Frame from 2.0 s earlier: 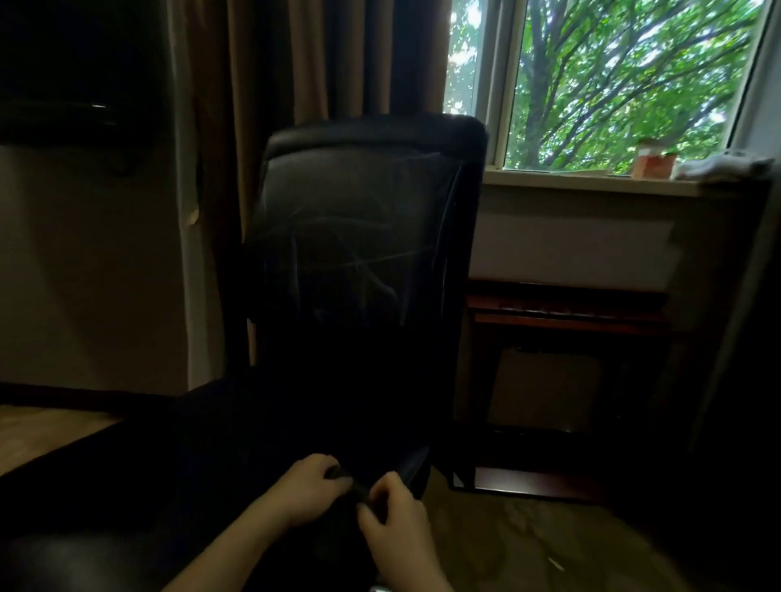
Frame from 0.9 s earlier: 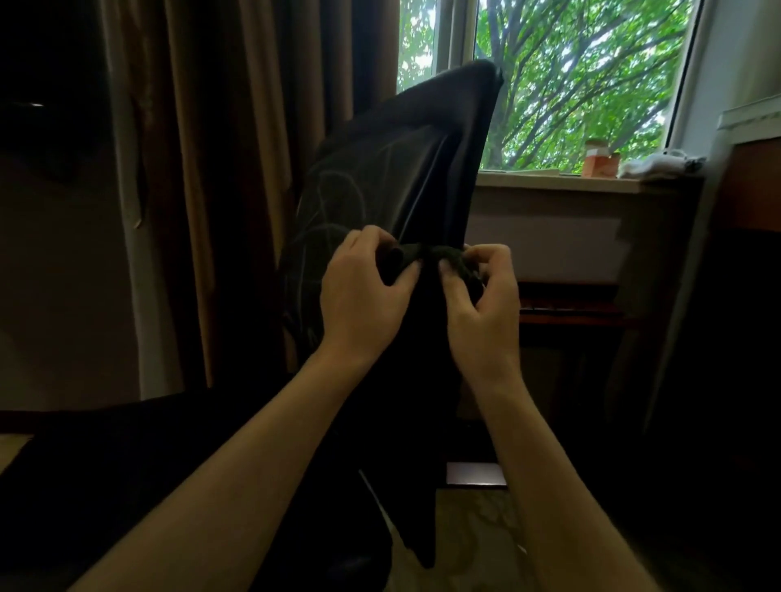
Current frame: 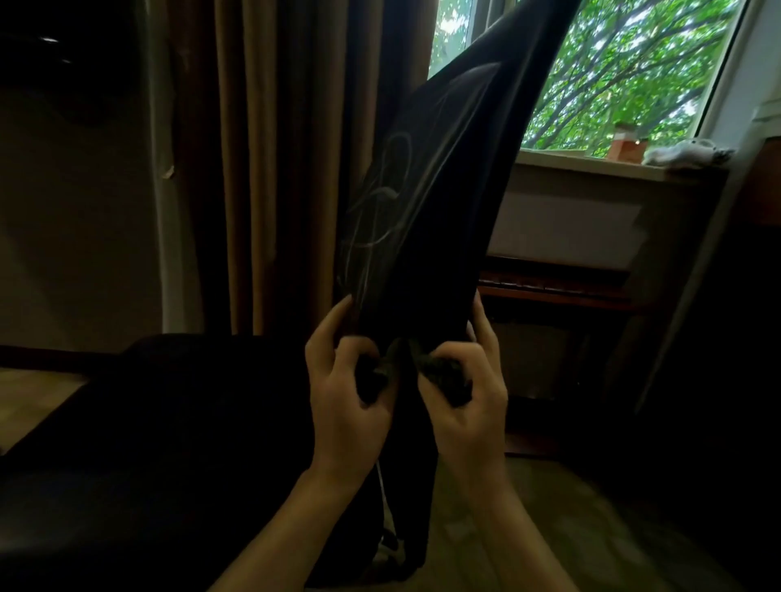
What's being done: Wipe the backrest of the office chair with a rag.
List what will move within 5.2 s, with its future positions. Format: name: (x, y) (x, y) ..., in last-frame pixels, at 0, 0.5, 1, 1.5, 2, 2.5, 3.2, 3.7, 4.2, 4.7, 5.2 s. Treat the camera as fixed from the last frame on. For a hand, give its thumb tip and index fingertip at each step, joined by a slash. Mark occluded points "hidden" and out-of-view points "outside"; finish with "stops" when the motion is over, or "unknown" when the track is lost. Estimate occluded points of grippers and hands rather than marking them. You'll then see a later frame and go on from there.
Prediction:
dark green rag: (409, 360) (428, 246) (408, 397) (431, 349) (446, 321) (432, 405) (418, 441) (411, 426) (417, 439) (421, 447) (419, 427)
left hand: (407, 362)/(386, 349) (418, 251)/(400, 239) (403, 406)/(390, 388) (427, 358)/(409, 349) (433, 326)/(421, 323) (419, 415)/(412, 407) (398, 431)/(401, 419) (390, 411)/(389, 409) (400, 422)/(403, 413) (403, 442)/(403, 433) (412, 429)/(392, 422)
right hand: (416, 365)/(424, 354) (440, 258)/(456, 243) (425, 398)/(426, 379) (446, 352)/(449, 335) (451, 310)/(518, 246) (435, 391)/(449, 356) (426, 441)/(443, 408) (414, 437)/(452, 397) (421, 447)/(452, 416) (445, 448)/(444, 427) (428, 432)/(448, 404)

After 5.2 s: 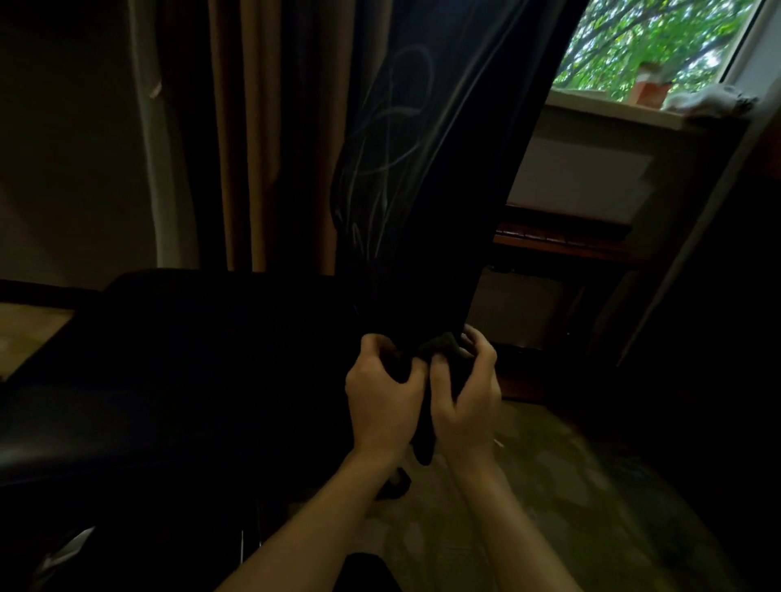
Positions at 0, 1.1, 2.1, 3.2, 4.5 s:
dark green rag: (430, 350) (437, 281) (442, 260) (432, 338) (431, 368)
left hand: (421, 353)/(403, 346) (413, 279)/(395, 278) (420, 267)/(404, 271) (414, 351)/(405, 346) (408, 360)/(408, 352)
right hand: (439, 354)/(458, 330) (458, 288)/(468, 285) (463, 254)/(472, 252) (452, 323)/(457, 317) (447, 374)/(448, 378)

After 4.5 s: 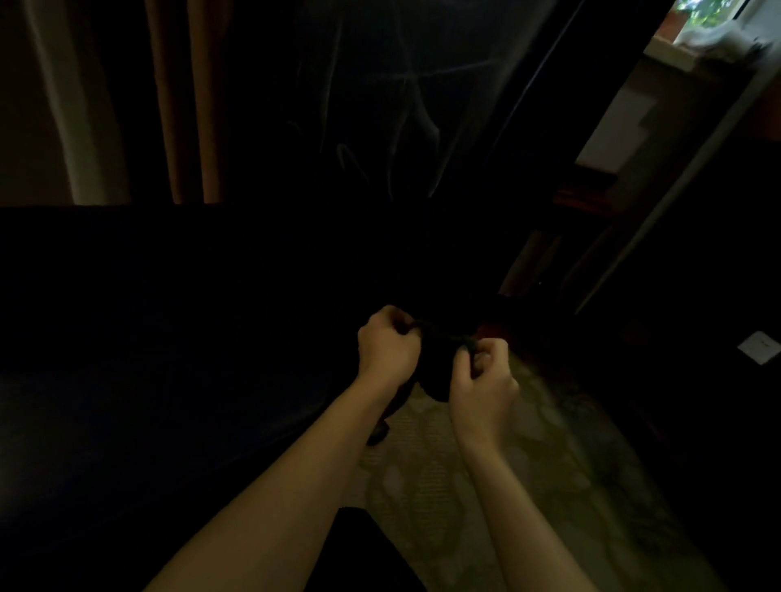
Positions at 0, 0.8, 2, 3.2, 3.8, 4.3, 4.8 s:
dark green rag: (443, 338) (404, 288) (396, 288) (447, 292) (450, 180) outside outside
black leather office chair: (403, 153) (403, 153) (403, 153) (403, 153) (403, 153) (403, 153) (401, 98)
left hand: (414, 326)/(415, 318) (385, 271)/(385, 268) (377, 270)/(377, 270) (418, 274)/(415, 273) (420, 173)/(419, 167) outside outside
right hand: (463, 347)/(467, 352) (426, 307)/(432, 307) (411, 308)/(418, 306) (462, 308)/(472, 310) (488, 171)/(495, 160) outside outside

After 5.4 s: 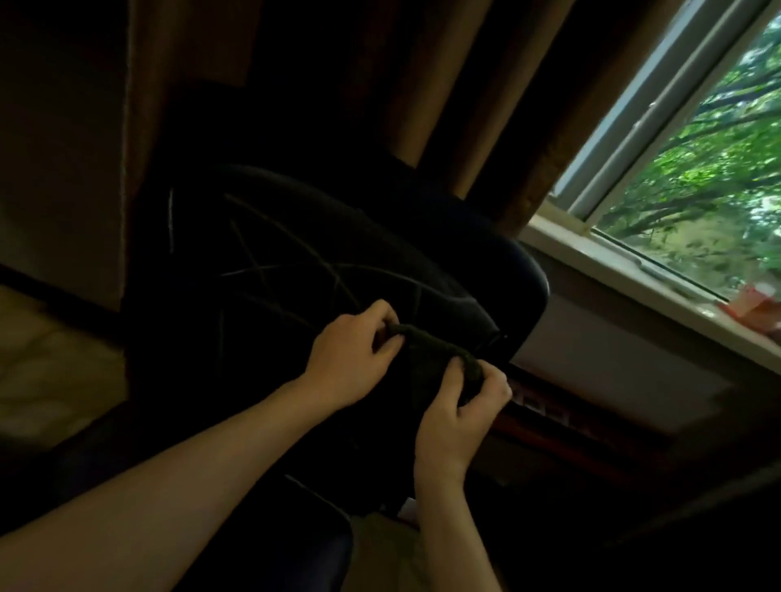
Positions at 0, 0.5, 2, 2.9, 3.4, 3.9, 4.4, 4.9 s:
dark green rag: (428, 358) (417, 316) (397, 220) (142, 116) (344, 124) (304, 149) (136, 114) (157, 208)
black leather office chair: (311, 354) (275, 340) (241, 265) (278, 263) stops
left hand: (404, 335)/(398, 334) (392, 298)/(390, 294) (376, 205)/(366, 191) (111, 107)/(98, 98) (329, 104)/(323, 97) (290, 129)/(281, 116) (130, 109)/(114, 95) (143, 207)/(136, 191)
right hand: (460, 360)/(461, 365) (450, 320)/(447, 316) (403, 245)/(404, 244) (161, 145)/(170, 132) (366, 154)/(368, 142) (315, 192)/(325, 177) (149, 137)/(176, 129) (174, 218)/(183, 228)

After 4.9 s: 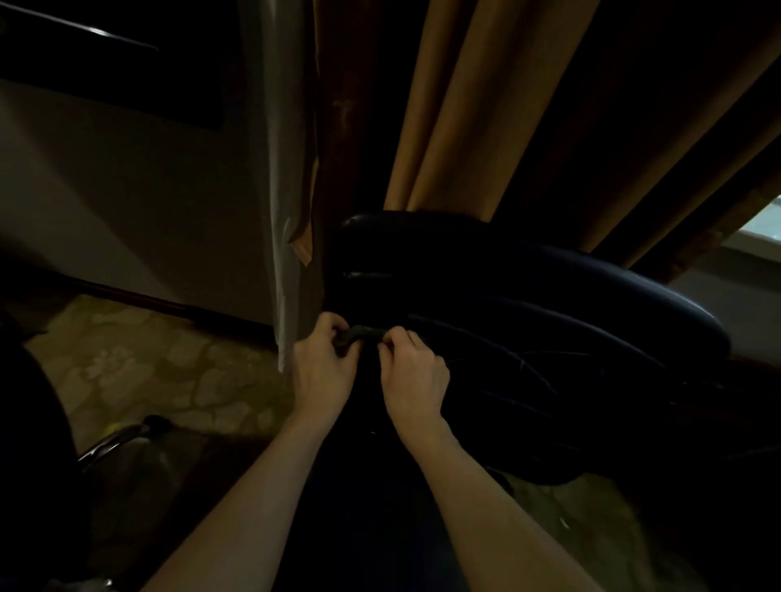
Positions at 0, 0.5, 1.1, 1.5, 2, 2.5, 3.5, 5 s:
dark green rag: (366, 337) (395, 304) (404, 357) (412, 361) (478, 289) (457, 388) (533, 341) (597, 395)
left hand: (357, 341)/(349, 329) (383, 302)/(371, 293) (388, 357)/(395, 380) (394, 358)/(402, 375) (450, 291)/(462, 300) (438, 387)/(445, 390) (518, 344)/(527, 355) (581, 396)/(592, 414)
right hand: (381, 342)/(388, 346) (412, 313)/(417, 317) (421, 361)/(428, 364) (425, 365)/(413, 382) (498, 299)/(491, 314) (471, 390)/(469, 403) (548, 346)/(549, 360) (611, 403)/(608, 414)

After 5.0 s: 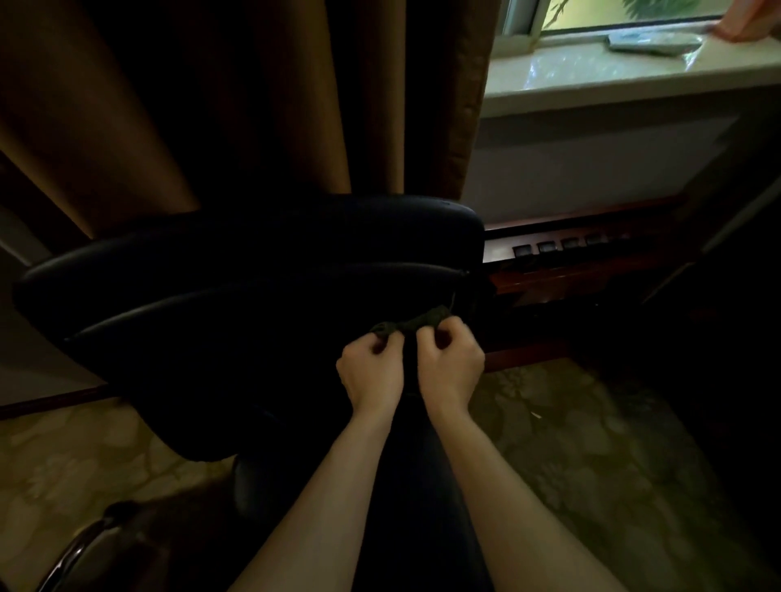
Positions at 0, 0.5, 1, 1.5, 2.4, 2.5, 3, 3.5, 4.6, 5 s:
dark green rag: (410, 325) (430, 308) (431, 303) (416, 372) (381, 352) (378, 366) (377, 401) (335, 357) (283, 378) (232, 368)
left hand: (395, 333)/(407, 347) (419, 314)/(428, 329) (414, 315)/(429, 327) (403, 378)/(411, 380) (364, 363)/(377, 369) (362, 376)/(375, 380) (363, 406)/(374, 409) (315, 367)/(331, 377) (265, 390)/(278, 399) (210, 379)/(227, 396)
right hand: (427, 326)/(428, 337) (443, 313)/(450, 322) (446, 306)/(450, 317) (432, 375)/(435, 385) (395, 354)/(394, 366) (393, 365)/(392, 376) (392, 397)/(389, 409) (354, 355)/(350, 370) (303, 372)/(299, 388) (253, 363)/(251, 382)

